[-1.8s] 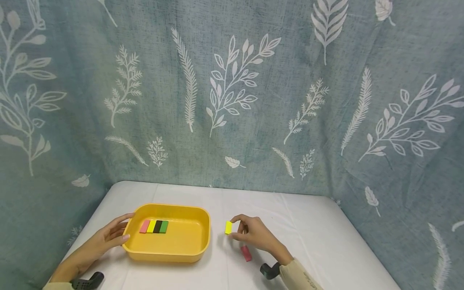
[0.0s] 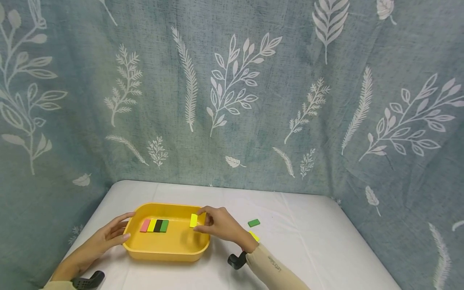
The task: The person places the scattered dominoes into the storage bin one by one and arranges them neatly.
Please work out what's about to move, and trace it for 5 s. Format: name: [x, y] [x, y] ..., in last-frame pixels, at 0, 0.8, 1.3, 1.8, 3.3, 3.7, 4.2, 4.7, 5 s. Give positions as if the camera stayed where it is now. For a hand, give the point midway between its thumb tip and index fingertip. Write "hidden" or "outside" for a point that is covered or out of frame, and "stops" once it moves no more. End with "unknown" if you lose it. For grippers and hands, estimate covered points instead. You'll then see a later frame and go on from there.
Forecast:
yellow domino: [194, 221] [179, 223] [171, 227] [163, 230] [142, 236] stops
right hand: [202, 220] [188, 222] [181, 224] [173, 228] [152, 234] [152, 236] [153, 236] [152, 232] [162, 225]

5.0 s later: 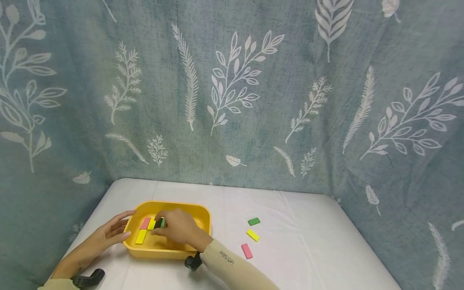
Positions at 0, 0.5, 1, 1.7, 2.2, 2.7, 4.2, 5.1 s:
pink domino: [246, 251] [246, 251] [246, 251] [246, 251] [246, 251] [246, 251] [248, 249] [235, 233]
right hand: [162, 224] [187, 213] [218, 215] [247, 229] [255, 239] [256, 241] [254, 246] [241, 232]

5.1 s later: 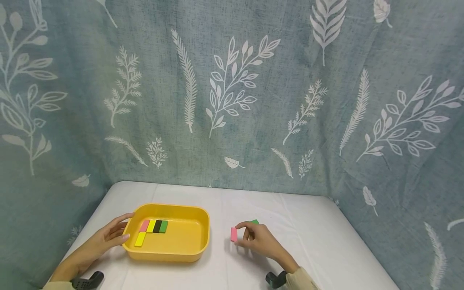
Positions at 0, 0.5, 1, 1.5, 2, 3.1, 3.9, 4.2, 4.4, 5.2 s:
pink domino: [233, 234] [225, 226] [214, 223] [200, 220] [187, 220] [161, 232] [150, 235] [148, 235] stops
right hand: [240, 233] [232, 225] [221, 221] [208, 219] [196, 219] [171, 229] [159, 233] stops

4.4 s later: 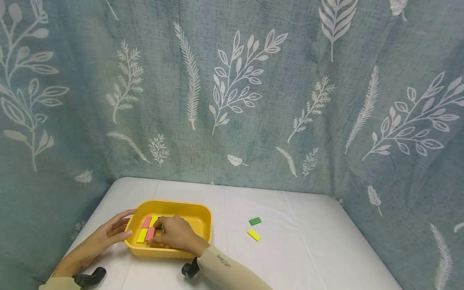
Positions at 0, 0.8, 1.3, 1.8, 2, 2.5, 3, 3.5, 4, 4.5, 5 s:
right hand: [160, 231] [160, 233] [165, 226] [189, 213] [200, 212] [228, 210] [249, 216] [263, 221] [266, 229] [265, 235] [261, 236]

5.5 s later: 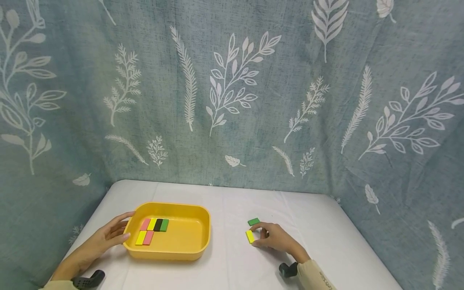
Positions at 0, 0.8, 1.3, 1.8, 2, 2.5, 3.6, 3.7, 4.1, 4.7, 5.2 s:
yellow domino: [250, 237] [251, 236] [250, 233] [244, 230] [242, 228] [234, 224] [218, 219] [215, 218] [206, 217] [194, 220] [185, 224]
right hand: [256, 233] [258, 233] [256, 230] [250, 227] [248, 226] [241, 222] [224, 217] [222, 217] [214, 217] [203, 219] [194, 223]

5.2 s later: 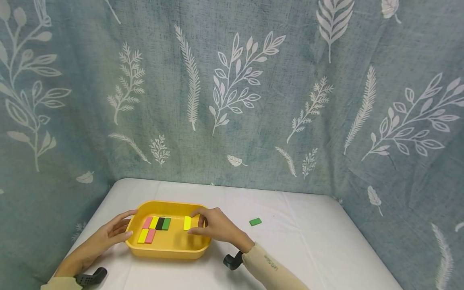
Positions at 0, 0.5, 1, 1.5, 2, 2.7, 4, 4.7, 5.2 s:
yellow domino: [187, 223] [178, 227] [167, 231] [159, 233] stops
right hand: [197, 223] [187, 226] [178, 228] [170, 232] [167, 234] [166, 231] [205, 208] [245, 213] [260, 216]

